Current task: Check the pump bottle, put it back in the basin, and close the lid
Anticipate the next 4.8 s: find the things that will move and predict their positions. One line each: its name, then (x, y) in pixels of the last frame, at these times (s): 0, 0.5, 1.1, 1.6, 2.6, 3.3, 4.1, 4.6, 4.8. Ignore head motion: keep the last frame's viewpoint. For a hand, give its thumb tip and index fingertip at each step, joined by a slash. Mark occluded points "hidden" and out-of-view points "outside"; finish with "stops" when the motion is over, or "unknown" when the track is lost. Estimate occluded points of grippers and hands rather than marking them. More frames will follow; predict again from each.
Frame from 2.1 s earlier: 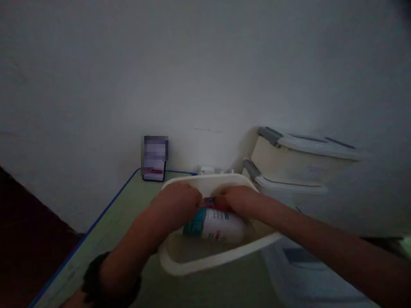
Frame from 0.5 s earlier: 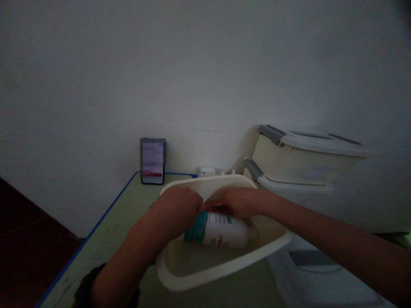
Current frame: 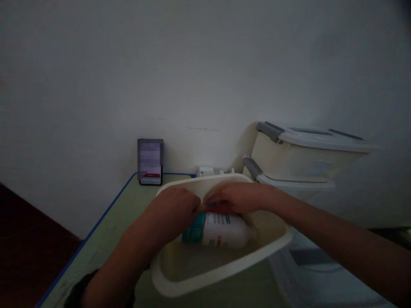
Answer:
clear pump bottle: (209, 171) (209, 171) (209, 171) (209, 171) (209, 175) (227, 152) (261, 197) (264, 207) (266, 219)
red and black packet: (212, 208) (209, 209) (199, 212) (218, 218) stops
left hand: (198, 208)/(191, 220) (195, 208)/(192, 218) (184, 221)/(189, 221) (185, 192)/(185, 196) (181, 185)/(189, 184) (182, 187)/(184, 168) (245, 240)/(230, 181) (246, 235)/(252, 165) (251, 254)/(252, 171)
right hand: (214, 211)/(206, 211) (215, 211)/(207, 213) (210, 216)/(204, 219) (211, 178)/(207, 178) (213, 164)/(212, 160) (266, 141)/(271, 141) (329, 127)/(311, 157) (332, 137)/(311, 169) (335, 142)/(316, 176)

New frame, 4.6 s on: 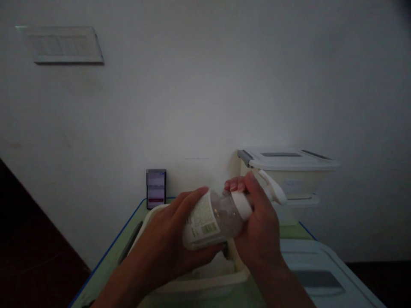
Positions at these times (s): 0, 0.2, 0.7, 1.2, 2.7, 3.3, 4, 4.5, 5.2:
clear pump bottle: (213, 219) (210, 226) (213, 226) (216, 234) (222, 242) (206, 217) (193, 197) (192, 199) (180, 200)
left hand: (213, 243)/(210, 192) (213, 256)/(209, 196) (215, 262)/(211, 196) (215, 271)/(214, 203) (227, 286)/(230, 221) (206, 247)/(206, 193) (171, 191)/(175, 171) (180, 202)/(173, 179) (160, 188)/(169, 178)
right hand: (250, 173)/(241, 193) (247, 177)/(241, 198) (251, 178)/(246, 201) (252, 181)/(250, 208) (237, 184)/(243, 212) (235, 186)/(240, 172) (226, 181)/(230, 188) (227, 177)/(237, 198) (240, 179)/(216, 199)

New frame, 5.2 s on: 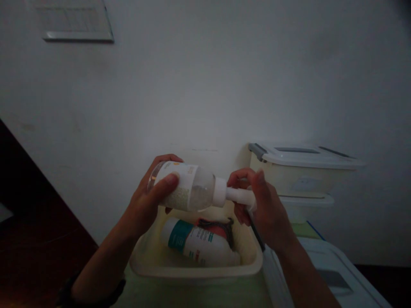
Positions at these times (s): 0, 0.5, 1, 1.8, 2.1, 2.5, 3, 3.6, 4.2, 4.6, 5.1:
clear pump bottle: (191, 188) (199, 190) (197, 213) (197, 224) (195, 243) (200, 216) (193, 232) (186, 252) (186, 214) (194, 208) (215, 236)
left hand: (173, 175)/(180, 165) (189, 188)/(185, 169) (187, 235)/(194, 196) (185, 245)/(192, 206) (176, 265)/(191, 219) (185, 235)/(197, 196) (176, 250)/(194, 208) (179, 257)/(190, 235) (195, 225)/(197, 199) (202, 206)/(197, 190) (166, 217)/(182, 219)
right hand: (260, 170)/(230, 190) (239, 172)/(232, 192) (218, 231)/(215, 212) (221, 245)/(207, 213) (225, 264)/(207, 227) (222, 230)/(209, 206) (224, 249)/(207, 218) (212, 261)/(192, 247) (200, 219)/(203, 188) (192, 235)/(199, 191) (235, 262)/(212, 214)

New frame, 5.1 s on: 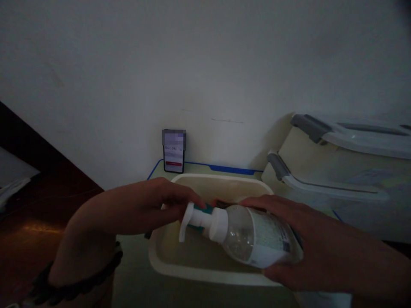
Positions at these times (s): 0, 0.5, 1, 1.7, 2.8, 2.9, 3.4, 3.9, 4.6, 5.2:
clear pump bottle: (250, 237) (237, 243) (229, 244) (237, 207) (229, 208) (229, 208) (229, 208) (230, 208) (245, 214) (234, 208)
left hand: (187, 209)/(206, 211) (196, 240)/(211, 235) (195, 246)/(204, 241) (198, 206)/(203, 203) (203, 189)/(203, 186) (201, 191)/(200, 193) (193, 196)/(197, 196) (195, 195)/(197, 193) (197, 189)/(190, 165) (193, 181)/(192, 167)
right hand: (270, 262)/(240, 204) (253, 282)/(226, 218) (242, 263)/(219, 221) (243, 219)/(236, 191) (234, 211)/(221, 189) (234, 213)/(222, 189) (230, 209)/(230, 193) (231, 211)/(232, 195) (251, 209)/(247, 191) (240, 210)/(229, 182)

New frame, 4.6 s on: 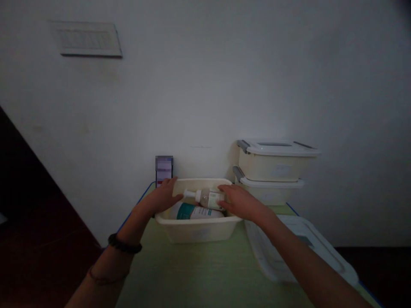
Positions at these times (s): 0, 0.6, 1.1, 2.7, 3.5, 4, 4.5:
clear pump bottle: (210, 198) (206, 199) (207, 197) (200, 198) hidden hidden hidden
white lid with gray handle: (295, 243) (295, 243) (295, 243) (242, 204) (202, 181) (206, 193) (206, 200)
left hand: (183, 194)/(178, 179) (179, 188)/(179, 181) (180, 189)/(179, 181) (188, 169)/(200, 177) (170, 167)/(170, 158) (178, 176)/(177, 174) (179, 182)/(182, 184)
right hand: (220, 202)/(218, 192) (215, 207)/(206, 189) (214, 204)/(208, 190) (254, 207)/(244, 200) (235, 162)/(234, 156) (231, 177)/(227, 174) (231, 180)/(227, 180)

